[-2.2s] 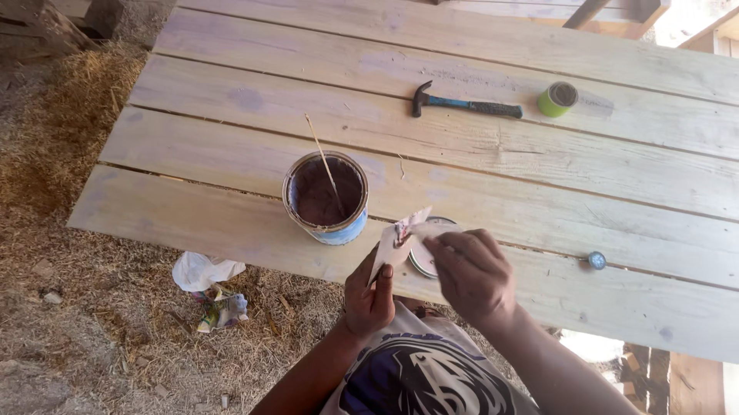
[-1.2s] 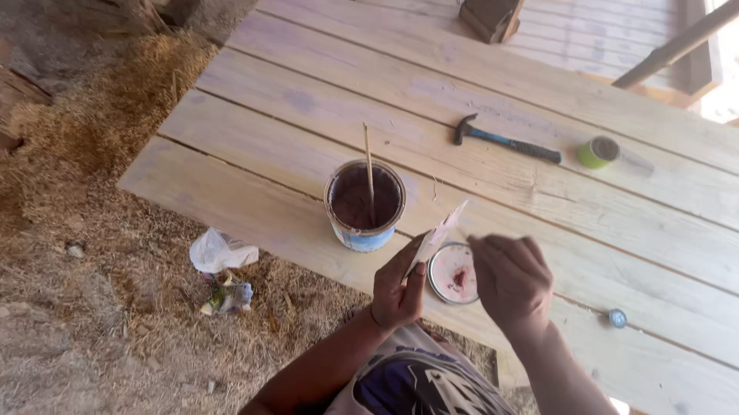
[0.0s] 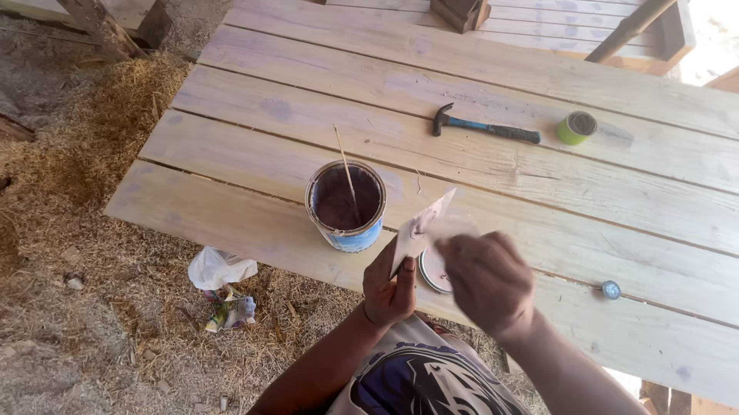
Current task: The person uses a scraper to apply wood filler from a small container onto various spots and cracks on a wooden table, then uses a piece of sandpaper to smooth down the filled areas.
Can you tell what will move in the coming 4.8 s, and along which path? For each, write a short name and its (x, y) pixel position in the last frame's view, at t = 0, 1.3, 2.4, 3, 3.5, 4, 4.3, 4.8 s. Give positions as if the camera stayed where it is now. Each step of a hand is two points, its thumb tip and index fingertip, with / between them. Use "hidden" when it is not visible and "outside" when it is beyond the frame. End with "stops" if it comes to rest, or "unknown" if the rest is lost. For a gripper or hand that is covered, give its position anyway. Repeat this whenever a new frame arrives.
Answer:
metal scraper plate with a blob of pink filler: (418, 231) (409, 223) (408, 225) (404, 221) (404, 224) (407, 219) (404, 223) (394, 224)
plain flat metal scraper: (450, 229) (448, 211) (446, 211) (440, 211) (446, 224) (434, 235) (438, 232) (458, 213)
left hand: (406, 256)/(407, 228) (399, 255)/(398, 225) (397, 255)/(395, 226) (395, 250)/(391, 221) (394, 253)/(387, 220) (398, 250)/(394, 218) (391, 250)/(391, 217) (372, 249)/(373, 219)
right hand: (446, 253)/(442, 240) (441, 232)/(437, 231) (439, 233)/(435, 228) (432, 235)/(428, 227) (445, 237)/(438, 221) (433, 243)/(429, 239) (434, 235)/(431, 230) (458, 233)/(460, 225)

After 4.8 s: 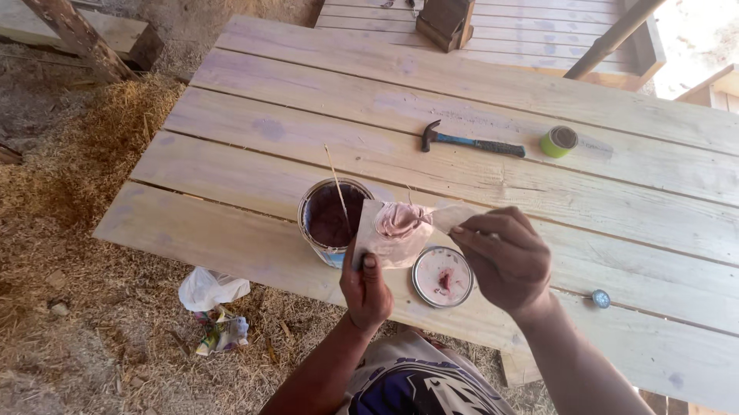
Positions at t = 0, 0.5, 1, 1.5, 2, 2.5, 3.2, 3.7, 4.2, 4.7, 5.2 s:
metal scraper plate with a blob of pink filler: (391, 234) (385, 234) (422, 245) (428, 219) (405, 271) (389, 232) (373, 223) (387, 168) (380, 162) (403, 258) (401, 265)
plain flat metal scraper: (453, 219) (450, 225) (462, 257) (460, 243) (468, 167) (488, 137) (487, 158) (430, 160) (417, 171) (376, 162) (390, 168)
left hand: (370, 259)/(370, 230) (345, 242)/(353, 223) (392, 230)/(398, 217) (402, 206)/(409, 198) (392, 251)/(390, 248) (373, 216)/(377, 213) (359, 220)/(358, 216) (375, 174)/(373, 168) (380, 166)/(379, 161) (393, 260)/(379, 253) (384, 265)/(387, 259)
right hand: (454, 239)/(455, 230) (460, 239)/(459, 229) (453, 238)/(451, 185) (453, 202)/(433, 191) (466, 135)/(446, 158) (498, 113)/(476, 123) (494, 154)/(488, 148) (440, 164)/(431, 157) (429, 171)/(410, 173) (388, 162)/(380, 161) (402, 167)/(395, 167)

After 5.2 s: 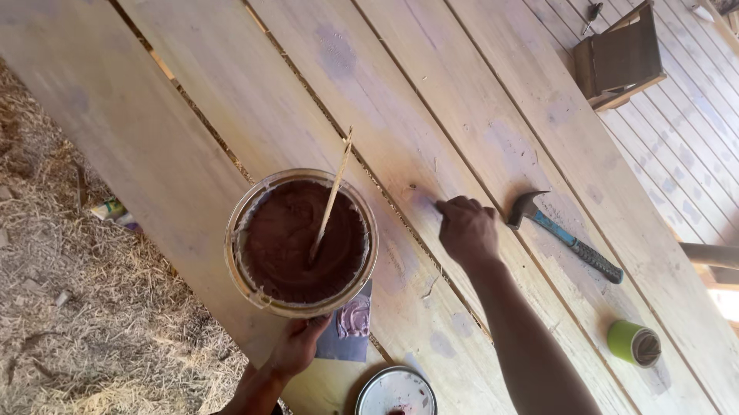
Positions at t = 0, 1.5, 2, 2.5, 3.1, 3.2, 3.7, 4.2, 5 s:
metal scraper plate with a blob of pink filler: (346, 325) (357, 324) (395, 274) (405, 272) (359, 311) (363, 316) (363, 326) (423, 312) (462, 314)
plain flat metal scraper: (430, 201) (473, 272) (452, 336) (468, 313) (471, 264) (464, 279) (495, 244) (509, 321) (491, 393)
left hand: (327, 312)/(337, 299) (341, 317)/(352, 302) (373, 273)/(382, 254) (395, 272)/(400, 255) (348, 306)/(357, 297) (351, 307)/(360, 297) (349, 320)/(360, 305) (406, 308)/(414, 294) (456, 306)/(462, 288)
right hand: (444, 215)/(437, 206) (477, 280)/(463, 270) (460, 356)/(441, 330) (475, 323)/(458, 313) (473, 275)/(469, 261) (470, 286)/(464, 273) (499, 261)/(479, 259) (513, 326)/(513, 306) (477, 385)/(467, 381)

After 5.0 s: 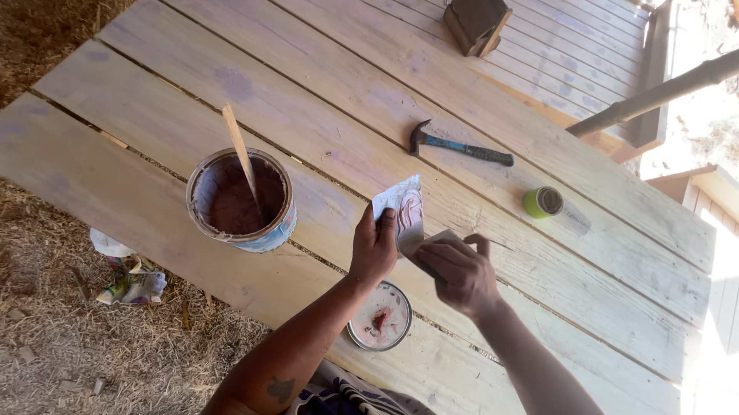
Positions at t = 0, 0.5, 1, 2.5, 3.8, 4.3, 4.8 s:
metal scraper plate with a blob of pink filler: (400, 216) (343, 241) (348, 246) (398, 211) (394, 229) (382, 248) (396, 246)
plain flat metal scraper: (436, 254) (431, 214) (448, 221) (456, 245) (490, 218) (483, 206) (517, 234)
left hand: (390, 209)/(394, 200) (329, 238)/(332, 231) (334, 242)/(339, 235) (382, 202)/(389, 195) (381, 227)/(379, 219) (367, 250)/(366, 241) (375, 240)/(381, 238)
right hand: (426, 254)/(416, 252) (430, 225)/(421, 212) (451, 227)/(433, 224) (462, 258)/(447, 239) (489, 233)/(474, 229) (494, 217)/(475, 221) (528, 247)/(501, 244)

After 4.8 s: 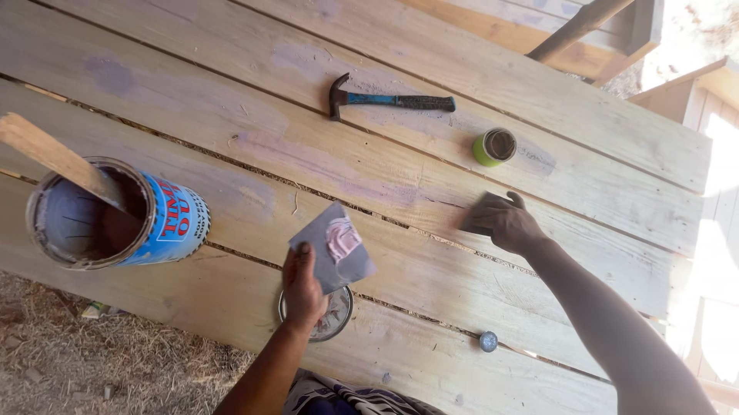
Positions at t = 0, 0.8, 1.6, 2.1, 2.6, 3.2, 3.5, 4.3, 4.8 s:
metal scraper plate with a blob of pink filler: (331, 248) (375, 226) (313, 238) (332, 236) (332, 250) (352, 213) (343, 222) (265, 249) (261, 246)
plain flat metal scraper: (484, 214) (416, 251) (444, 218) (520, 211) (479, 216) (408, 225) (412, 223) (399, 142) (384, 162)
left hand: (304, 246)/(316, 240) (354, 215)/(365, 196) (290, 237)/(299, 228) (311, 230)/(320, 223) (310, 243)/(319, 236) (326, 216)/(327, 198) (322, 220)/(323, 199) (244, 246)/(250, 241) (239, 245)/(247, 242)
right hand: (497, 228)/(466, 228) (426, 259)/(413, 253) (444, 221)/(439, 213) (525, 225)/(515, 209) (411, 180)/(416, 182) (407, 238)/(396, 212) (430, 234)/(404, 218) (405, 151)/(396, 137) (396, 174)/(385, 161)

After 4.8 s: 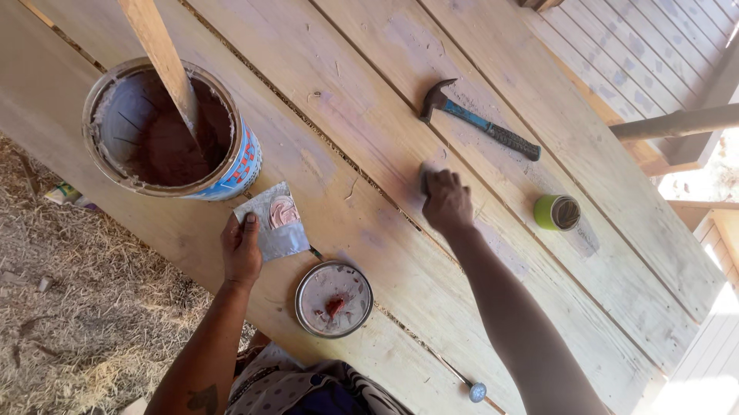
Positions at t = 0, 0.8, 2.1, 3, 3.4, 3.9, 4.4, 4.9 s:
metal scraper plate with a blob of pink filler: (273, 224) (272, 228) (355, 306) (514, 376) (514, 325) (430, 248) (424, 249) (422, 248)
plain flat metal scraper: (426, 181) (427, 177) (389, 326) outside (521, 372) (521, 230) (538, 258) (527, 221)
left hand: (251, 216)/(258, 214) (251, 218)/(260, 213) (322, 293)/(337, 265) (514, 365)/(518, 352) (506, 319)/(501, 306) (420, 242)/(422, 236) (416, 240)/(416, 237) (414, 238)/(414, 235)
right hand: (433, 198)/(426, 179) (434, 181)/(428, 176) (390, 341)/(376, 314) outside (531, 387)/(516, 377) (521, 242)/(514, 235) (543, 261)/(531, 255) (530, 237)/(512, 231)

